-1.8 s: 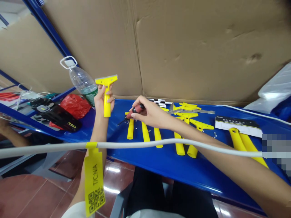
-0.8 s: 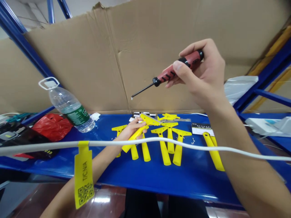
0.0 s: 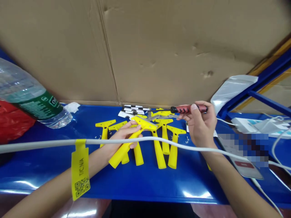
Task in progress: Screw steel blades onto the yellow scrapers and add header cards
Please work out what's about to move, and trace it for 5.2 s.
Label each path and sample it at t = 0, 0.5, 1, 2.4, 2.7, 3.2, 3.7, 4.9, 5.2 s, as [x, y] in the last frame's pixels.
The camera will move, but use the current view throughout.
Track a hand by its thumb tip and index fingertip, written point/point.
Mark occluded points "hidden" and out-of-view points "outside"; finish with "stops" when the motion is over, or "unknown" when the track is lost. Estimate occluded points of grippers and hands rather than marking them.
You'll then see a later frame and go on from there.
red and black screwdriver: [182, 110] [174, 116] [171, 117] hidden [149, 92] [155, 89] stops
right hand: [189, 107]/[196, 105] [182, 114]/[188, 109] [178, 117]/[186, 111] unknown

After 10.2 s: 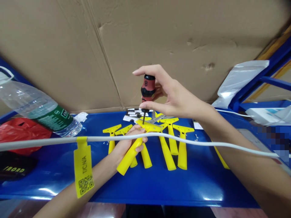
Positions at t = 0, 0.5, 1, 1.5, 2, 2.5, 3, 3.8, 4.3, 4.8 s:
red and black screwdriver: [147, 94] [147, 95] [146, 98] [146, 97] [147, 97] [167, 61] [180, 71] [194, 68] [203, 58] [213, 53]
yellow scraper with steel blade: [135, 144] [135, 144] [136, 144] [135, 144] [135, 144] [131, 138] [142, 126] [171, 93] [167, 85] [172, 81]
left hand: [146, 129]/[140, 128] [145, 130]/[140, 129] [146, 131]/[140, 130] [145, 130]/[140, 128] [146, 131]/[142, 130] [140, 123]/[135, 120] [155, 113]/[139, 106] [143, 99]/[133, 107] [135, 111]/[127, 113] [140, 106]/[134, 108]
right hand: [142, 109]/[134, 76] [143, 107]/[135, 82] [142, 110]/[135, 85] [143, 110]/[135, 85] [143, 110]/[136, 85] [157, 66]/[163, 40] [159, 83]/[169, 84] [180, 83]/[203, 77] [182, 73]/[191, 72] [189, 69]/[200, 69]

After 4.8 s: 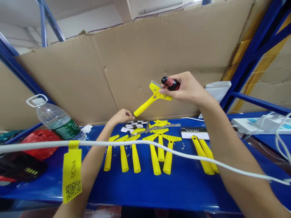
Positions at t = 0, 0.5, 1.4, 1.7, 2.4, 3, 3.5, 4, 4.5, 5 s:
red and black screwdriver: [171, 84] [173, 84] [177, 82] [185, 73] [185, 72] [186, 76] [177, 80] [170, 82] [177, 77] [177, 80]
yellow scraper with steel blade: [150, 101] [152, 100] [153, 98] [155, 86] [154, 86] [153, 92] [153, 96] [148, 98] [149, 91] [149, 89]
black and white header card: [136, 122] [138, 123] [142, 118] [135, 106] [128, 113] [132, 111] [133, 110] [134, 115] [133, 103] [129, 97]
left hand: [135, 119]/[131, 120] [135, 121]/[129, 123] [138, 114]/[135, 113] [130, 103]/[129, 99] [130, 103]/[131, 105] [131, 99]/[130, 97] [129, 97]/[128, 96] [135, 97]/[136, 98] [131, 94]/[131, 93] [127, 92]/[133, 92]
right hand: [159, 93]/[167, 93] [161, 92]/[169, 92] [162, 90]/[170, 90] [166, 80]/[174, 81] [165, 78]/[174, 80] [164, 84]/[172, 82] [164, 88]/[168, 87] [158, 90]/[161, 90] [160, 83]/[165, 83] [158, 83]/[164, 82]

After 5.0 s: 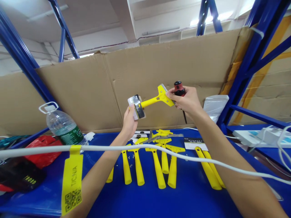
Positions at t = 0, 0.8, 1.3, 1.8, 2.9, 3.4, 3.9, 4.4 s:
red and black screwdriver: [180, 93] [179, 95] [173, 99] [174, 98] [177, 96] [177, 96] [193, 107] [201, 129]
yellow scraper with steel blade: [154, 101] [155, 117] [150, 125] [146, 124] [156, 119] [157, 123] [185, 139] [202, 156]
black and white header card: [136, 107] [154, 119] [158, 112] [149, 108] [163, 106] [160, 106] [185, 122] [200, 143]
left hand: [134, 102]/[138, 103] [156, 126]/[155, 127] [159, 116]/[159, 122] [153, 114]/[148, 122] [156, 116]/[153, 111] [161, 114]/[158, 123] [199, 160]/[192, 148] [220, 183]/[202, 152]
right hand: [162, 95]/[168, 94] [163, 104]/[167, 104] [161, 107]/[163, 107] [158, 106]/[160, 106] [167, 103]/[179, 102] [159, 106]/[168, 104] [183, 116]/[187, 115] [197, 136]/[201, 133]

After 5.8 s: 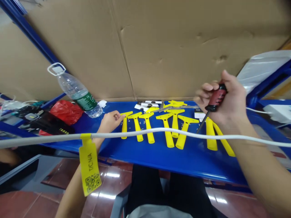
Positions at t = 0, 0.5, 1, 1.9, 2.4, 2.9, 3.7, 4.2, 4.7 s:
red and black screwdriver: [214, 103] [195, 110] [191, 94] [180, 95] [177, 97] [178, 90] [179, 97] [175, 82] [165, 88]
yellow scraper without blade: [125, 124] [124, 123] [131, 118] [148, 104] [150, 107] [150, 111] [150, 110] [151, 114] [150, 115]
small yellow clamp plate: hidden hidden hidden [175, 101] [175, 101] [175, 101] [175, 101] [173, 92] [159, 98]
right hand: [218, 71]/[218, 91] [194, 91]/[194, 101] [197, 93]/[197, 89] [182, 103]/[185, 100] [178, 105]/[180, 103] [182, 99]/[183, 98] [182, 107]/[185, 103] [169, 96]/[178, 93] [159, 103]/[163, 98]

